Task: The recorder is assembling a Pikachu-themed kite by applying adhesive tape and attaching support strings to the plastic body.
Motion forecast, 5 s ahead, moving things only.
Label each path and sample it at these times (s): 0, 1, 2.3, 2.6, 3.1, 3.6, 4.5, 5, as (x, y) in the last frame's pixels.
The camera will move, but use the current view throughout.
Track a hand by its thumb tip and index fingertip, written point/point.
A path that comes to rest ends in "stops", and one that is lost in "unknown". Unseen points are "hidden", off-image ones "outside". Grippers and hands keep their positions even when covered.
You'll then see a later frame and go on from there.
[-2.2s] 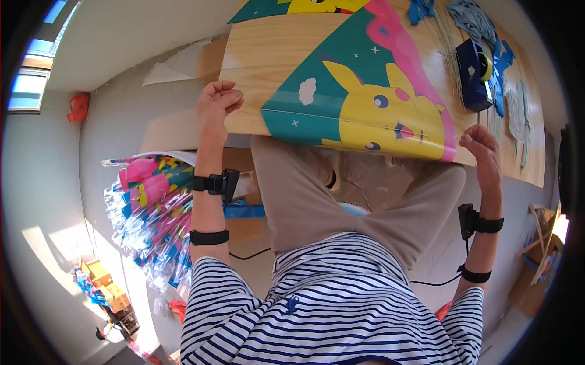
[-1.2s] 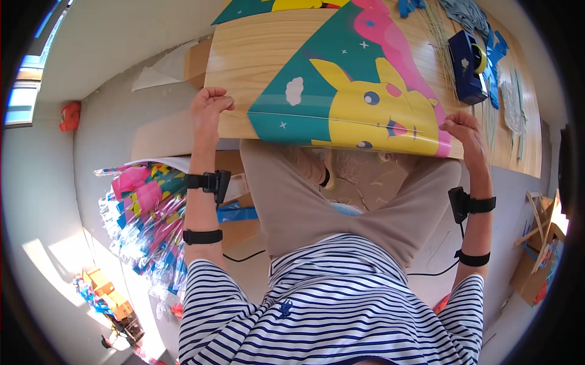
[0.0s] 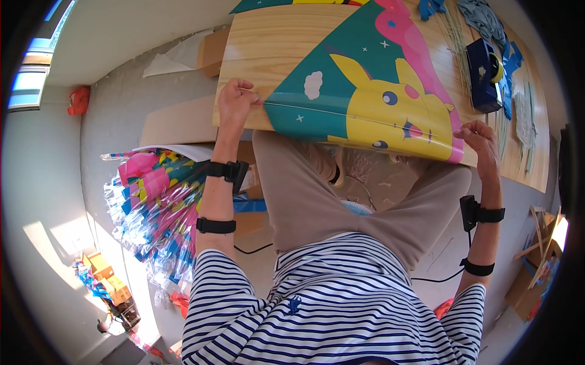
left hand: (253, 95)/(251, 86) (251, 96)/(248, 88) (257, 101)/(249, 94) (256, 102)/(248, 96) stops
right hand: (467, 131)/(464, 131) (462, 132)/(460, 134) (457, 138)/(455, 142) (458, 139)/(455, 142) (458, 139)/(455, 143) (455, 142)/(453, 144) (444, 134)/(445, 137) (443, 139)/(443, 141)

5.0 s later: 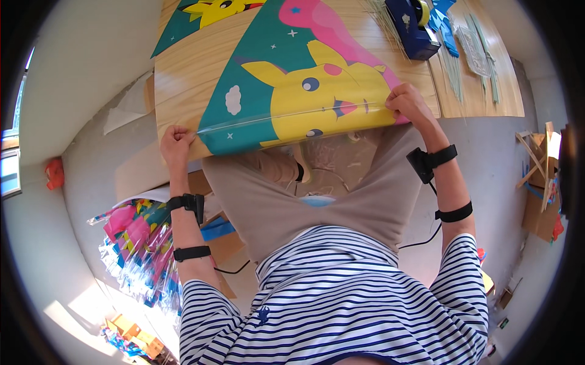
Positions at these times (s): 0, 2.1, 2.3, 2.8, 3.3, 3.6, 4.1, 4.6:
long strip of clear tape: (291, 114) (314, 109) stops
left hand: (193, 134)/(186, 131) (353, 98)/(351, 88) (353, 98)/(350, 89) (355, 103)/(351, 90) (356, 101)/(350, 89) (356, 103)/(351, 91) (355, 97)/(351, 89) (358, 92)/(361, 90)

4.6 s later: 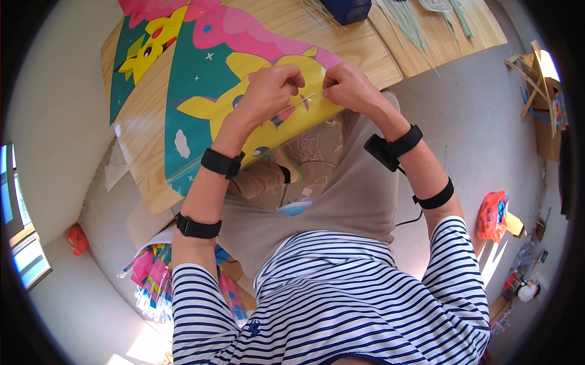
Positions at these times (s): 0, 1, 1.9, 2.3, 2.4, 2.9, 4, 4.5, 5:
left hand: (292, 90)/(295, 86) (289, 100)/(292, 95) (296, 99)/(293, 93) (297, 98)/(295, 92) (297, 98)/(295, 92) (296, 98)/(294, 90) (290, 158)/(263, 120) (288, 160)/(264, 121) unknown

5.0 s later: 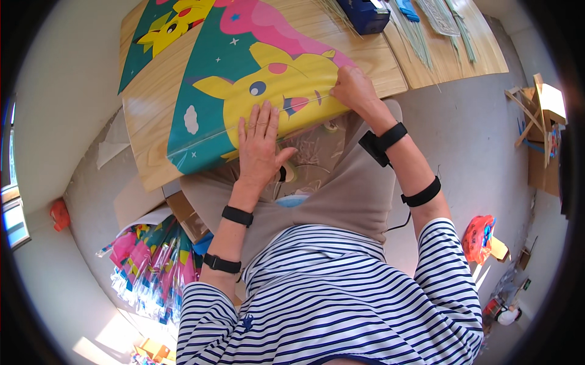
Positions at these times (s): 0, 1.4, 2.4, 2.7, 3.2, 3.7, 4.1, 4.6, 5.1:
right hand: (334, 88)/(340, 83) (304, 101)/(303, 101) (251, 166)/(226, 148) (257, 177)/(227, 158) (240, 174)/(215, 144) (242, 174)/(217, 143) (238, 174)/(217, 143) (233, 171)/(219, 136) unknown

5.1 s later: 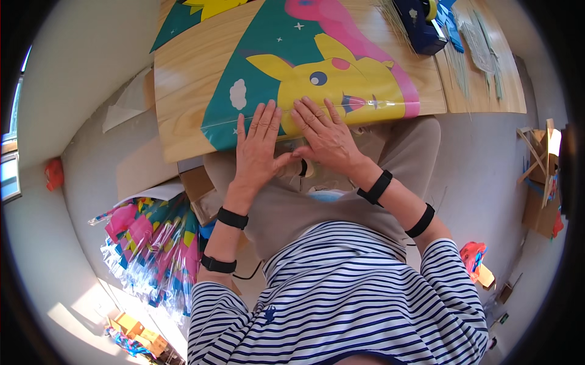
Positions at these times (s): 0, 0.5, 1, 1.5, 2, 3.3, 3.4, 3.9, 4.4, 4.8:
left hand: (294, 157)/(279, 110) (292, 156)/(279, 110) (290, 157)/(278, 109) (339, 154)/(329, 102) (336, 152)/(330, 103) (343, 150)/(341, 104) (348, 150)/(346, 105) (337, 119)/(337, 101) (352, 108)/(343, 106) (344, 103)/(336, 102)

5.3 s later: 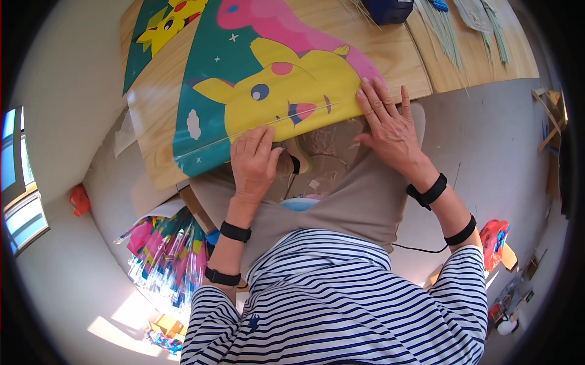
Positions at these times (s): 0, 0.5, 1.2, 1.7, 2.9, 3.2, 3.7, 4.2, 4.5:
second strip of clear tape: hidden hidden hidden hidden (404, 1) outside (395, 1) (424, 22) (439, 53)
left hand: (277, 150)/(271, 131) (274, 155)/(260, 131) (260, 166)/(231, 141) (272, 168)/(251, 140) (276, 164)/(258, 134) (272, 162)/(257, 140) (271, 169)/(258, 152) (280, 139)/(272, 121) (368, 39)/(370, 25)
right hand: (361, 139)/(360, 91) (331, 141)/(336, 96) (360, 130)/(360, 90) (434, 42)/(440, 32) outside outside outside (439, 36)/(435, 43) (461, 95)/(458, 101)

